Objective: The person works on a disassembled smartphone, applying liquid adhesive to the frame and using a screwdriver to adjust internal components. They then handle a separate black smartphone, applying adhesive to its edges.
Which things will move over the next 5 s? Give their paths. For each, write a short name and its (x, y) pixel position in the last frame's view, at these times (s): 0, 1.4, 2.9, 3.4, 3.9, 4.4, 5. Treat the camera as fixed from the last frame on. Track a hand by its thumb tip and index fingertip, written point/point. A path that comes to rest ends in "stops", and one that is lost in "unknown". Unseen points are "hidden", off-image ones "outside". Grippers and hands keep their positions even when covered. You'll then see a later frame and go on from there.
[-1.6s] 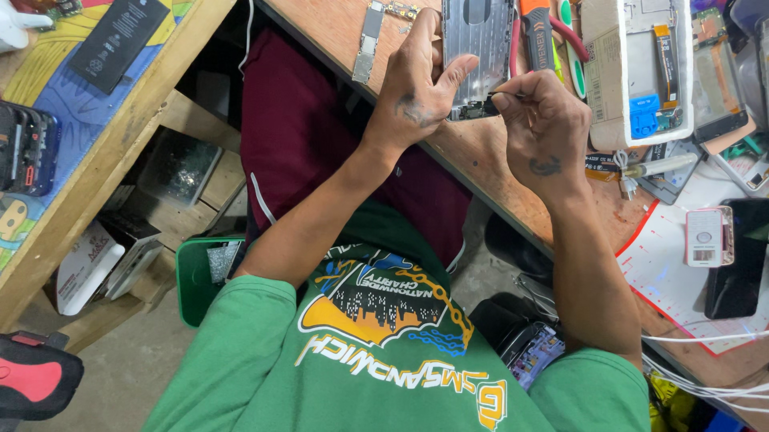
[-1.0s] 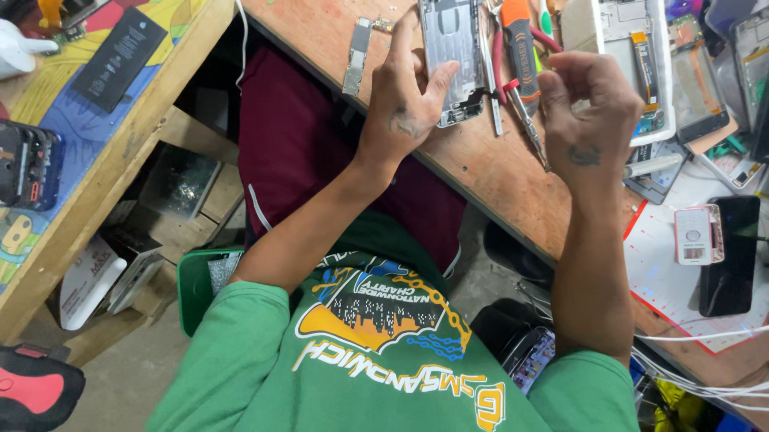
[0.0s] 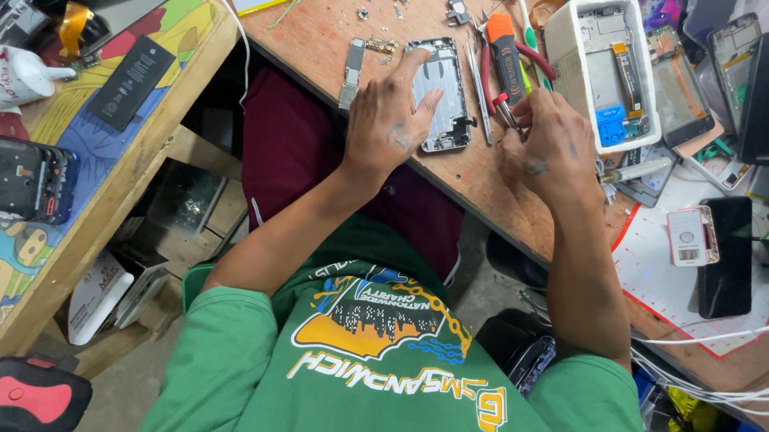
red-capped precision screwdriver: (511, 119) (499, 135) (485, 131) (489, 131) stops
left hand: (439, 94)/(425, 58) (432, 127)/(437, 129) stops
right hand: (509, 130)/(522, 112) (490, 134)/(528, 101) (478, 141)/(500, 103) (484, 138)/(506, 98) (485, 133)/(511, 94) (489, 129)/(516, 89) (490, 132)/(519, 84)

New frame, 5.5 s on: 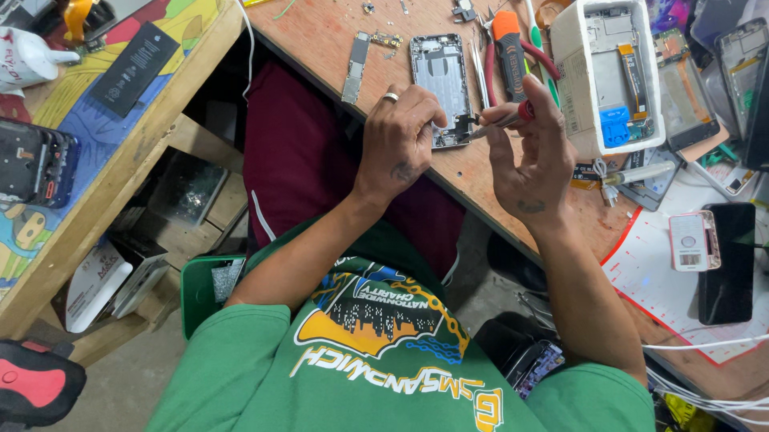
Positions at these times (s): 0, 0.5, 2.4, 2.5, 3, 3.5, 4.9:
red-capped precision screwdriver: (497, 124) (504, 121) (521, 111) (510, 100) (479, 79) stops
left hand: (428, 122)/(437, 124) (427, 119)/(437, 121) outside (466, 50)/(481, 38) (428, 111)/(453, 95) stops
right hand: (486, 131)/(530, 82) (491, 126)/(544, 81) (505, 117)/(557, 76) (503, 113)/(525, 79) (492, 128)/(500, 112) (463, 133)/(475, 115) (470, 118)/(484, 115)

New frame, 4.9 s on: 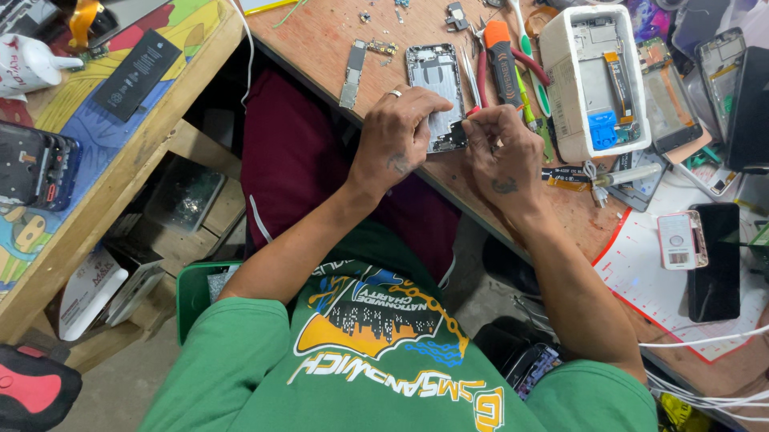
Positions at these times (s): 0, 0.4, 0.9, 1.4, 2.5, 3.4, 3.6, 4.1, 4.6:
red-capped precision screwdriver: (471, 84) (471, 84) (471, 84) (485, 129) (430, 233) (497, 143) (508, 131) (492, 133) (490, 132)
left hand: (424, 118)/(446, 104) (422, 118)/(446, 106) (422, 116)/(445, 105) (421, 116)/(445, 104) (432, 225)/(441, 213) (474, 160)/(465, 151) (452, 156)/(448, 124) (433, 156)/(432, 138) (434, 156)/(431, 140)
right hand: (464, 124)/(477, 120) (463, 123)/(478, 118) (473, 123)/(490, 105) (492, 120)/(496, 98) (496, 117)/(502, 111) (469, 157)/(479, 143) (499, 133)/(510, 124) (478, 136)/(521, 101) (476, 134)/(517, 99)

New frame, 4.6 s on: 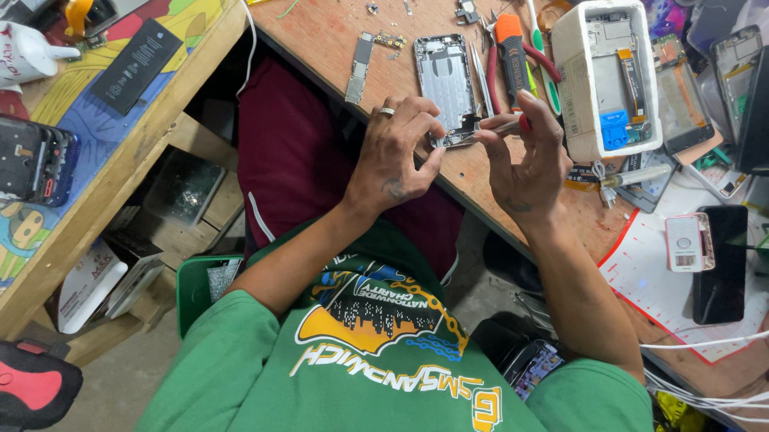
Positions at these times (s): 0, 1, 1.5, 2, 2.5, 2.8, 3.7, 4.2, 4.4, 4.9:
red-capped precision screwdriver: (497, 130) (481, 132) (480, 130) (476, 134) (480, 134) (478, 131) (484, 134) (494, 126) (504, 121) (495, 125)
right hand: (482, 131)/(526, 96) (458, 139)/(501, 103) (463, 135)/(503, 97) (459, 141)/(485, 109) (467, 135)/(491, 105) (462, 145)/(501, 103) (474, 137)/(505, 102) (485, 131)/(526, 87) (494, 127)/(546, 82) (485, 131)/(521, 90)

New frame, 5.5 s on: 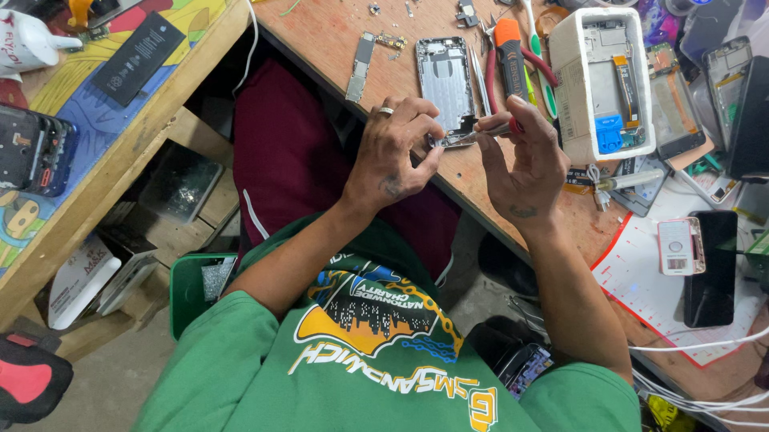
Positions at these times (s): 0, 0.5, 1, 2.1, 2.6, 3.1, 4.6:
red-capped precision screwdriver: (490, 131) (489, 132) (490, 130) (500, 129) (510, 124) (522, 120) (478, 81)
right hand: (479, 136)/(512, 99) (479, 137)/(513, 97) (474, 138)/(512, 95) (484, 136)/(538, 95) (495, 127)/(554, 90) (502, 124)/(571, 84) (471, 122)/(485, 120)

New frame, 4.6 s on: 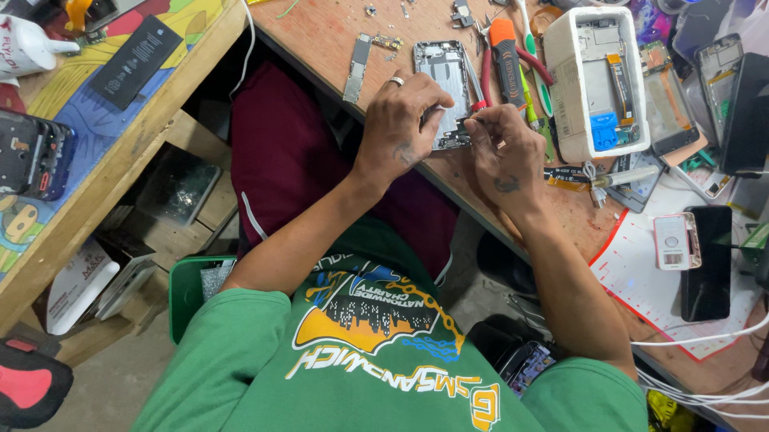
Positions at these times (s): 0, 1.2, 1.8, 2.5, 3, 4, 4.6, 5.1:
small black flex cable assembly: (460, 130) (464, 126) (469, 127) (464, 130) (465, 132) (460, 129) (454, 125) (468, 116)

